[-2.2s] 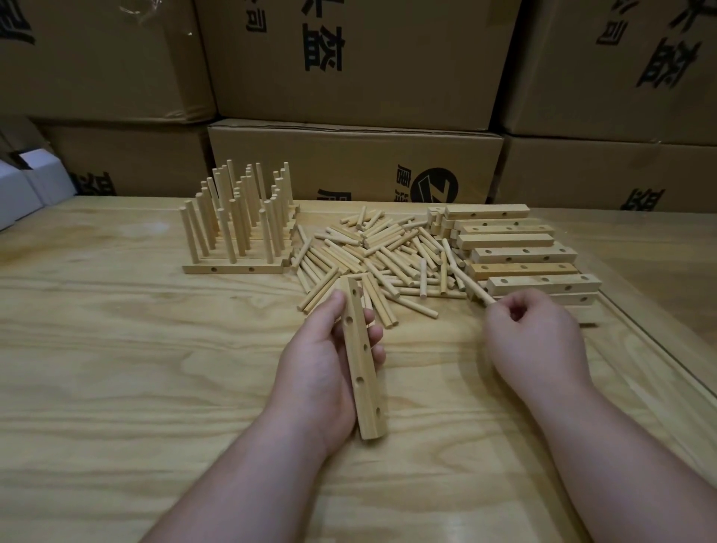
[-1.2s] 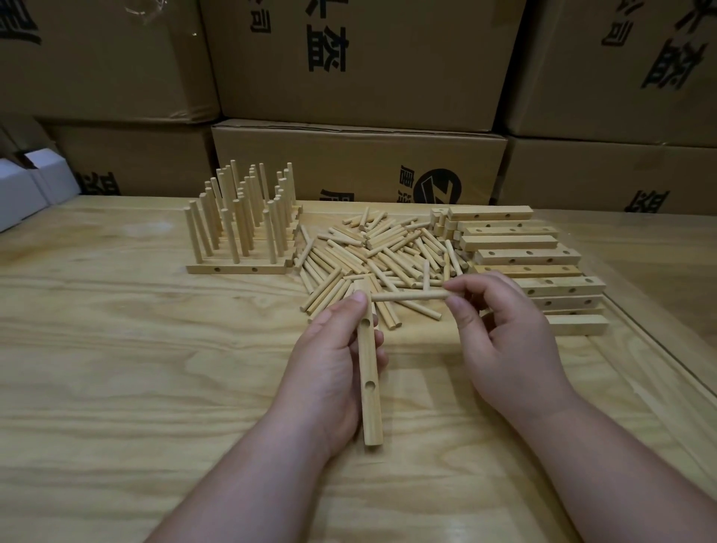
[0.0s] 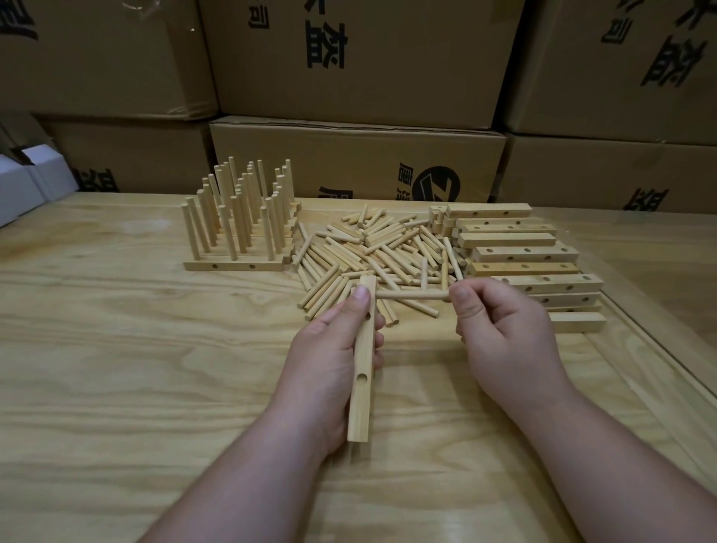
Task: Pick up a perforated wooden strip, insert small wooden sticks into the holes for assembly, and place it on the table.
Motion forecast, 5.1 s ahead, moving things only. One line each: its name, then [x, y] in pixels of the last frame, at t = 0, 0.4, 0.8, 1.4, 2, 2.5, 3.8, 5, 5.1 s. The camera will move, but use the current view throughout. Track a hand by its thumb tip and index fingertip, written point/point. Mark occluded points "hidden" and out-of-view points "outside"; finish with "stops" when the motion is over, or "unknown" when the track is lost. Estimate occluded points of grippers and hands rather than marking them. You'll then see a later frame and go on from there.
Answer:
perforated wooden strip: [363, 359] [349, 351] [349, 353] [345, 353] [345, 352] [340, 347] [336, 344] [353, 352] [355, 352]
small wooden stick: [412, 294] [361, 258] [362, 260] [356, 262] [354, 261] [358, 259] [366, 267] [395, 284] [398, 283]
small wooden stick: hidden hidden [385, 313] [392, 324] [403, 330] [380, 310] [384, 323] [400, 338] [403, 339]
left hand: [369, 286]/[389, 308] [333, 286]/[370, 290] [331, 286]/[368, 290] [326, 287]/[358, 287] [325, 286]/[357, 286] [315, 276]/[353, 287] [316, 275]/[340, 288] [337, 285]/[363, 284] [339, 286]/[368, 289]
right hand: [456, 282]/[441, 299] [390, 347]/[380, 296] [384, 353]/[378, 308] [400, 344]/[396, 309] [421, 332]/[418, 331] [423, 306]/[407, 300] [416, 317]/[403, 310] [386, 347]/[380, 337] [383, 349]/[379, 339]

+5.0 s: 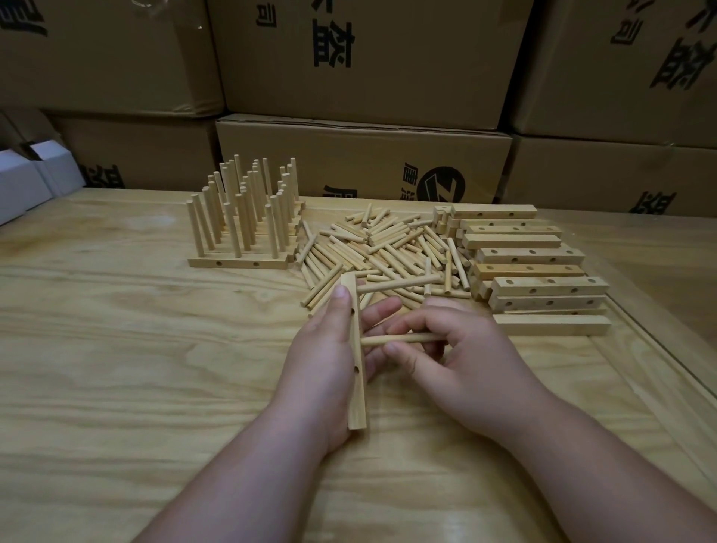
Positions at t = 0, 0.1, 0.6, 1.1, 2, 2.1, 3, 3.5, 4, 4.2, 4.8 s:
perforated wooden strip: [355, 352] [357, 351] [359, 353] [360, 353] [359, 352] [360, 351] [343, 289] [325, 291] [320, 301] [332, 294] [328, 302]
small wooden stick: [399, 283] [401, 283] [402, 284] [403, 286] [397, 280] [397, 278] [312, 213] [296, 219] [318, 230] [352, 229] [338, 228]
small wooden stick: [403, 338] [406, 339] [405, 340] [405, 341] [405, 336] [408, 333] [344, 237] [339, 239] [341, 254] [372, 267] [365, 256]
small wooden stick: hidden hidden hidden hidden hidden hidden [399, 302] [398, 300] [360, 304] [361, 308] [356, 305]
left hand: [340, 284]/[367, 283] [342, 284]/[372, 288] [346, 287]/[375, 288] [346, 287]/[375, 289] [338, 286]/[374, 288] [333, 285]/[364, 283] [339, 281]/[358, 275] [325, 282]/[339, 277] [303, 292]/[331, 283] [321, 286]/[345, 293] [309, 294]/[343, 289]
right hand: [389, 347]/[383, 337] [386, 348]/[382, 338] [387, 346]/[382, 340] [386, 348]/[383, 343] [386, 345]/[384, 336] [394, 326]/[393, 308] [366, 186]/[353, 203] [416, 309]/[421, 317] [394, 286]/[379, 275] [388, 279]/[380, 280] [378, 284]/[371, 288]

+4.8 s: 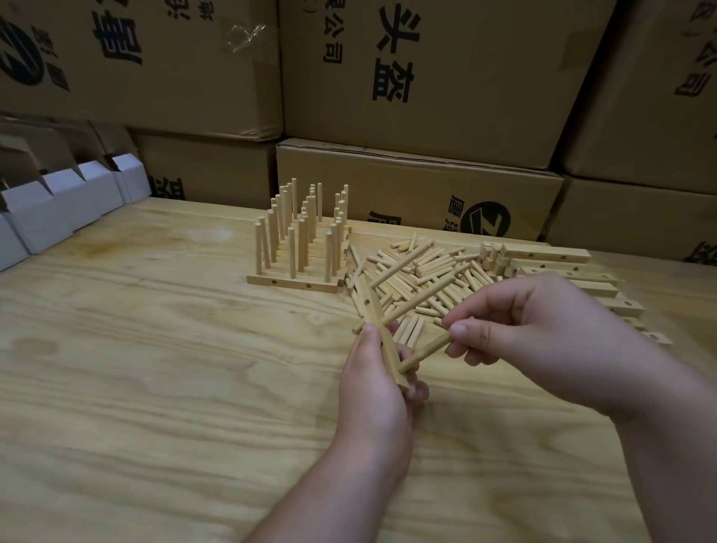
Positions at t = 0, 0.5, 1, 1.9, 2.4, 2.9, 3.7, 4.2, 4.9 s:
perforated wooden strip: [382, 333] [399, 316] [414, 304] [287, 287] [293, 287] stops
small wooden stick: [401, 264] [406, 248] [375, 243] [249, 253] [256, 253] stops
small wooden stick: [426, 293] [443, 284] [426, 263] [287, 255] [294, 257] stops
small wooden stick: [430, 348] [474, 335] [473, 291] [319, 260] [325, 263] stops
perforated wooden strip: hidden hidden hidden hidden hidden hidden [618, 340] [618, 322] [461, 342]
left hand: [369, 325]/[402, 323] [404, 317]/[424, 316] [423, 337]/[426, 321] unknown
right hand: [449, 328]/[443, 332] [482, 262]/[478, 265] [437, 225]/[434, 230] [285, 228]/[285, 233] [294, 227]/[296, 231] [403, 230]/[402, 228] [577, 340]/[565, 316] [581, 319]/[568, 308] [446, 342]/[428, 315]

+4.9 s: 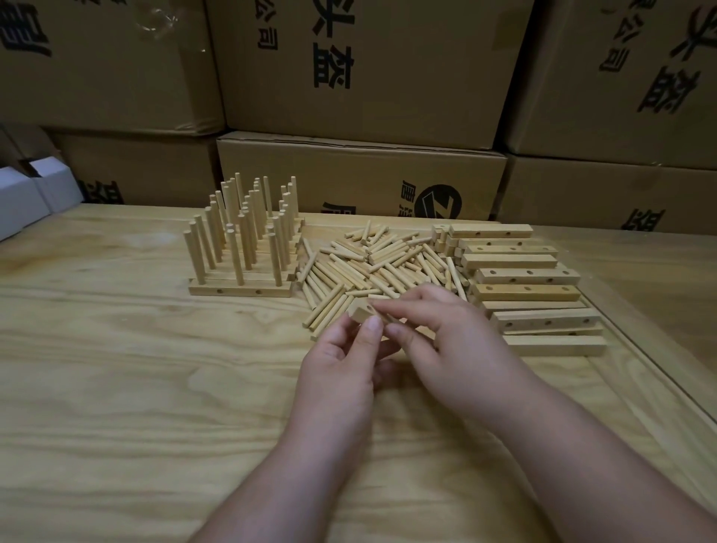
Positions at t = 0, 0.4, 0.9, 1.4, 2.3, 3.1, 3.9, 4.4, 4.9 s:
perforated wooden strip: [398, 325] [372, 329] [376, 333] [362, 366] [372, 374] [387, 394] [389, 425] [380, 409] [382, 415]
small wooden stick: hidden hidden [421, 321] [422, 320] [417, 307] [437, 320] [449, 346] [427, 320] [419, 324]
left hand: [375, 316]/[384, 309] [342, 310]/[348, 296] [347, 313]/[348, 290] [337, 309]/[364, 307] [367, 311]/[375, 314] [397, 322]/[396, 312] [413, 338]/[408, 373] [361, 310]/[392, 350] [346, 310]/[390, 361]
right hand: [389, 326]/[370, 301] [415, 313]/[397, 321] [420, 331]/[412, 319] [431, 323]/[415, 310] [421, 307]/[408, 307] [414, 300]/[405, 308] [422, 277]/[409, 285] [411, 328]/[415, 323] [377, 333]/[382, 325]

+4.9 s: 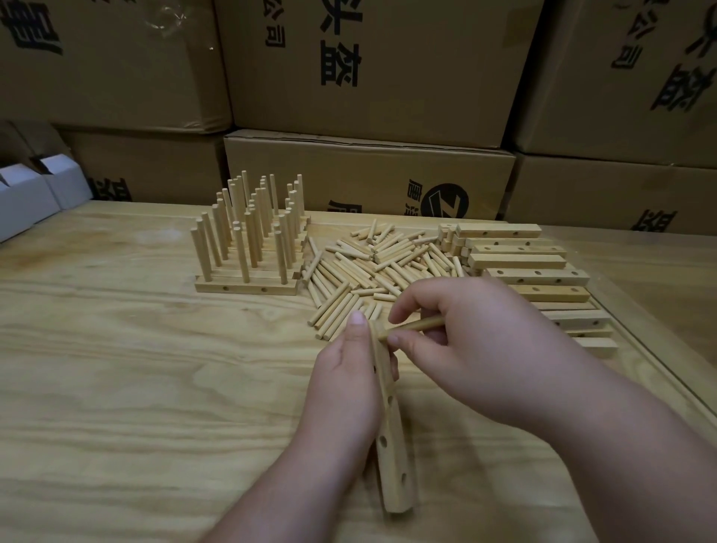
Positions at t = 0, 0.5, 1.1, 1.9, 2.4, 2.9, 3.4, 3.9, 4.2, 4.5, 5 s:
perforated wooden strip: [387, 414] [388, 416] [388, 416] [392, 422] [386, 371] [337, 352] [344, 353] [344, 354] [344, 354] [344, 354] [362, 359]
small wooden stick: [426, 324] [423, 329] [414, 332] [420, 331] [433, 299] [306, 264] [326, 262] [327, 262] [328, 261] [329, 261] [357, 265]
small wooden stick: hidden hidden hidden hidden hidden hidden hidden [402, 348] [408, 346] [414, 348] [404, 311]
left hand: [352, 308]/[396, 361] [344, 314]/[386, 342] [343, 310]/[375, 321] [352, 315]/[392, 335] [360, 309]/[404, 333] [312, 314]/[347, 315] [319, 313]/[356, 316] [319, 312]/[356, 315] [319, 312]/[356, 315] [321, 312]/[356, 316] [341, 311]/[383, 318]
right hand: [383, 332]/[388, 323] [378, 328]/[403, 339] [373, 325]/[402, 342] [380, 326]/[407, 343] [398, 297]/[410, 283] [370, 355]/[351, 316] [397, 360]/[349, 324] [384, 352]/[380, 340] [396, 347]/[396, 340] [401, 350]/[399, 339] [390, 317]/[386, 323]

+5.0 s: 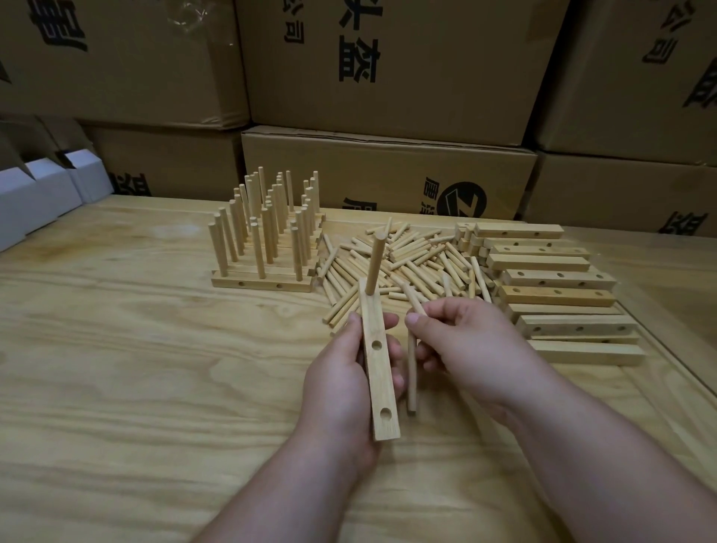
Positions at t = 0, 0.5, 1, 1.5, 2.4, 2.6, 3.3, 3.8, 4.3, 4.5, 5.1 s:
perforated wooden strip: [379, 359] [372, 353] [373, 355] [373, 358] [381, 368] [383, 369] [380, 369] [373, 363] [373, 362] [360, 358] [354, 357]
small wooden stick: [375, 263] [375, 262] [403, 267] [409, 275] [417, 288] [418, 287] [415, 290] [401, 281] [393, 270] [361, 270] [353, 272]
small wooden stick: [421, 311] [414, 301] [421, 330] [423, 333] [427, 346] [426, 347] [424, 347] [420, 330] [407, 321] [381, 308] [375, 307]
small wooden stick: [412, 369] [403, 355] [404, 371] [405, 374] [411, 389] [411, 391] [411, 391] [411, 376] [420, 376] [440, 356] [405, 366]
left hand: [358, 310]/[401, 318] [345, 305]/[389, 316] [346, 301]/[400, 319] [348, 304]/[394, 327] [358, 306]/[397, 339] [361, 308]/[402, 341] [360, 309]/[396, 343] [348, 306]/[386, 334] [347, 304]/[389, 325] [331, 306]/[369, 320] [317, 306]/[355, 319]
right hand: [407, 317]/[403, 323] [413, 298]/[413, 298] [409, 336]/[411, 339] [405, 336]/[402, 343] [395, 348]/[402, 369] [389, 347]/[407, 373] [393, 348]/[403, 370] [452, 261]/[419, 303] [422, 339]/[432, 337] [460, 327]/[463, 329] [428, 329]/[418, 326]

